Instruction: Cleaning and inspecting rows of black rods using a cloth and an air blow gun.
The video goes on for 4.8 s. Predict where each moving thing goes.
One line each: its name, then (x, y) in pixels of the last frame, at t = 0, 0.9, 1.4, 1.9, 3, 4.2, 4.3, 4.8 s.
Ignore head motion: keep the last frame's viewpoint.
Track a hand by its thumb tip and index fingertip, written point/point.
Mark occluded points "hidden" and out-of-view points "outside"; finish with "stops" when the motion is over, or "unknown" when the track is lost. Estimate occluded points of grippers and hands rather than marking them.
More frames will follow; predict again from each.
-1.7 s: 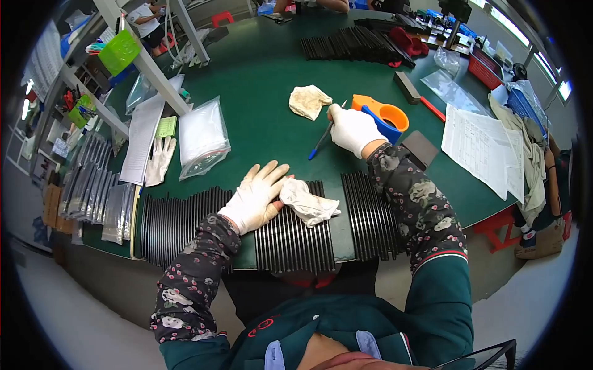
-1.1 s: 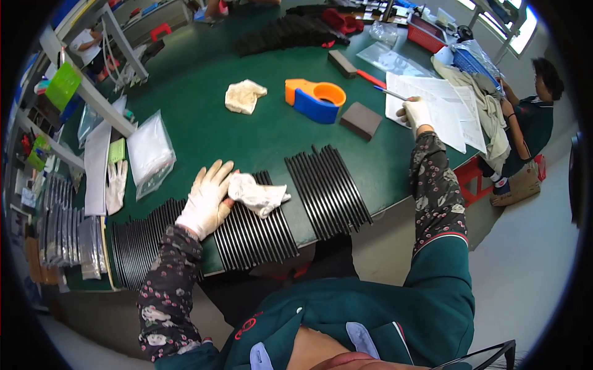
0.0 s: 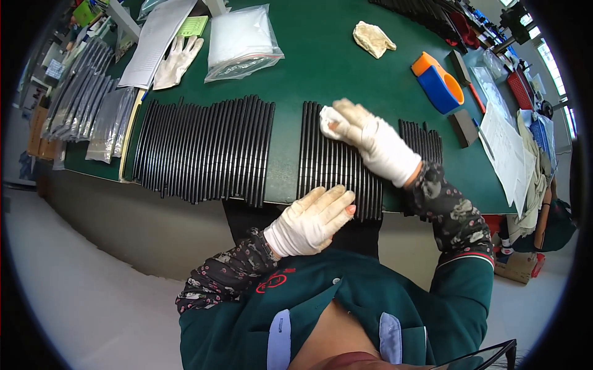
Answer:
white wiping cloth: (331, 123) (315, 125) (350, 153) (311, 252) (357, 206) (375, 168) (349, 225) (358, 159)
wide batch of black rods: (339, 162) (339, 162) (339, 162) (340, 167) (336, 162) (336, 170) (332, 168) (321, 165)
left hand: (330, 228)/(352, 205) (328, 229)/(352, 208) (333, 117)/(357, 96) (343, 130)/(364, 110) (337, 129)/(360, 108) (365, 151)/(389, 130) (360, 152)/(384, 130) (335, 146)/(364, 125)
right hand: (345, 137)/(325, 118) (331, 130)/(311, 124) (356, 165)/(351, 150) (316, 253)/(311, 247) (356, 209)/(352, 201) (369, 181)/(367, 173) (353, 231)/(341, 233) (357, 174)/(354, 160)

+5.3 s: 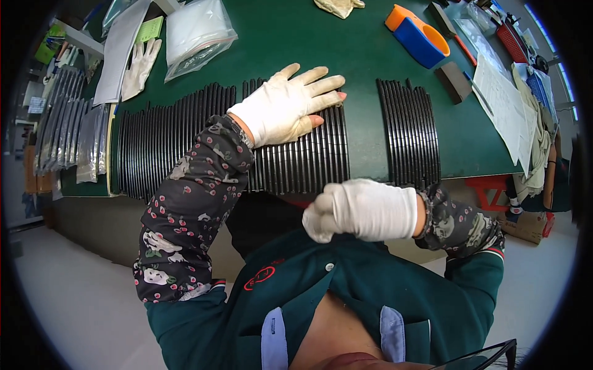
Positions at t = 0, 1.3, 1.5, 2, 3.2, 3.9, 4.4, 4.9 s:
white wiping cloth: (318, 224) (443, 126) (380, 133) (366, 214) (373, 169) (396, 157) (413, 196) (433, 121)
narrow batch of black rods: (410, 132) (391, 146) (373, 152) (373, 145) (369, 141) (377, 149) stops
left hand: (315, 119)/(342, 93) (382, 122)/(410, 101) (380, 115)/(402, 95) (385, 114)/(404, 97) (392, 112)/(413, 95) (390, 116)/(408, 96) (388, 113)/(408, 95) (384, 110)/(403, 91)
right hand: (338, 223)/(326, 229) (447, 144)/(451, 129) (390, 145)/(385, 142) (378, 212)/(366, 215) (385, 178)/(378, 178) (406, 164)/(395, 162) (420, 202)/(417, 197) (435, 127)/(435, 120)

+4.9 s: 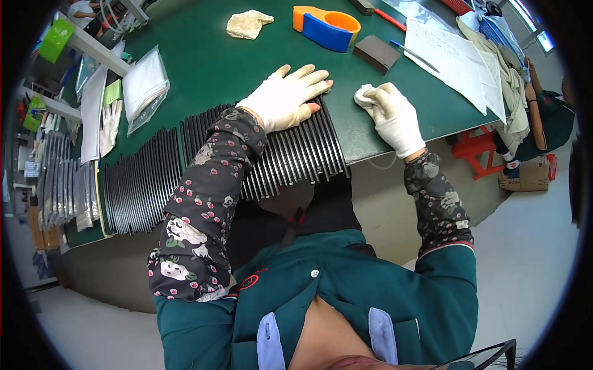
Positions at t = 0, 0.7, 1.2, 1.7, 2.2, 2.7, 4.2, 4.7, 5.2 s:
white wiping cloth: (366, 97) (364, 94) (372, 94) (372, 93) (323, 139) (345, 223) (259, 132) (316, 222) (281, 153)
left hand: (313, 106)/(327, 81) (327, 100)/(333, 77) (330, 102)/(336, 78) (330, 103)/(334, 79) (327, 106)/(334, 81) unknown
right hand: (371, 102)/(367, 96) (372, 100)/(367, 91) (379, 101)/(373, 91) (376, 99)/(374, 88) (326, 154)/(324, 146) (351, 223)/(347, 223) (275, 157)/(265, 159) (319, 220)/(315, 223) (296, 166)/(291, 158)

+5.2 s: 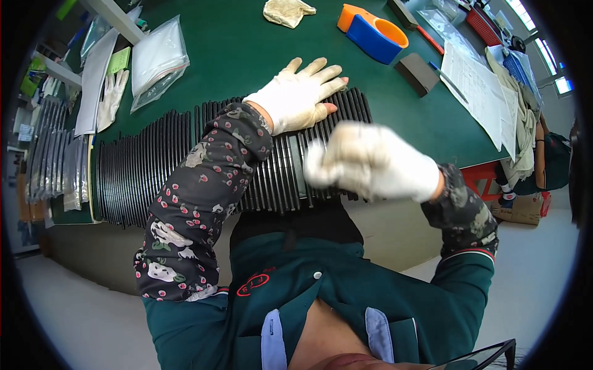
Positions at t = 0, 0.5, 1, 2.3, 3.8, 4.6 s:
white wiping cloth: (319, 165) (373, 249) (356, 238) (362, 184) (344, 252) (327, 248)
narrow batch of black rods: (337, 141) (340, 150) (336, 152) (332, 153) (337, 152) hidden
left hand: (329, 107)/(343, 79) (355, 118)/(373, 88) (359, 136)/(366, 108) (346, 131)/(365, 102) (350, 132)/(369, 102) unknown
right hand: (332, 181)/(330, 172) (379, 251)/(365, 249) (356, 247)/(340, 226) (365, 201)/(360, 197) (352, 255)/(346, 259) (339, 252)/(331, 252)

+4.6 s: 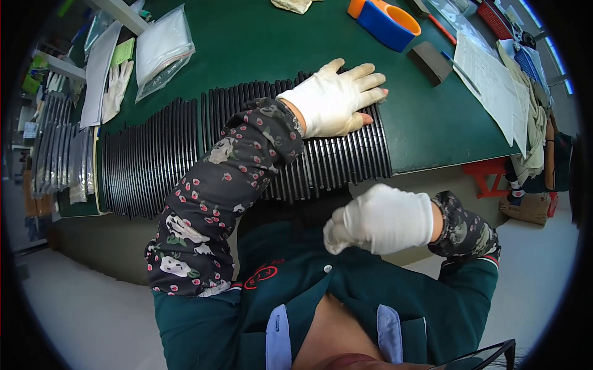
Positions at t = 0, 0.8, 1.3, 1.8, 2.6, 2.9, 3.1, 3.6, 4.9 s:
white wiping cloth: (335, 238) (331, 152) (300, 100) (283, 125) (256, 78) (253, 161) (242, 99) (246, 168) (204, 111)
right hand: (348, 242)/(340, 242) (356, 197)/(333, 165) (326, 159)/(296, 114) (320, 174)/(282, 129) (290, 125)/(258, 96) (291, 180)/(253, 157) (283, 146)/(244, 117) (288, 184)/(248, 172) (227, 149)/(220, 144)

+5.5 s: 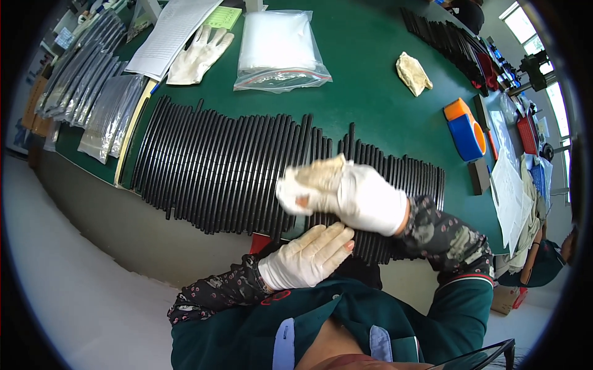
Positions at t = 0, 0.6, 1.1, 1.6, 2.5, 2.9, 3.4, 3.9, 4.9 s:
white wiping cloth: (298, 188) (310, 127) (310, 112) (300, 111) (318, 109) (325, 113) (340, 120) (352, 118) (306, 161)
left hand: (335, 257)/(348, 239) (326, 260)/(331, 218) (324, 246)/(334, 232) (323, 254)/(338, 231) (326, 241)/(327, 232) (312, 242)/(328, 225) (312, 248)/(331, 223) (328, 267)/(357, 235) (321, 272)/(350, 243)
right hand: (315, 209)/(295, 198) (320, 138)/(309, 126) (322, 132)/(302, 119) (311, 121)/(300, 109) (312, 129)/(323, 122) (320, 131)/(329, 127) (351, 120)/(349, 110) (354, 131)/(350, 117) (309, 174)/(309, 165)

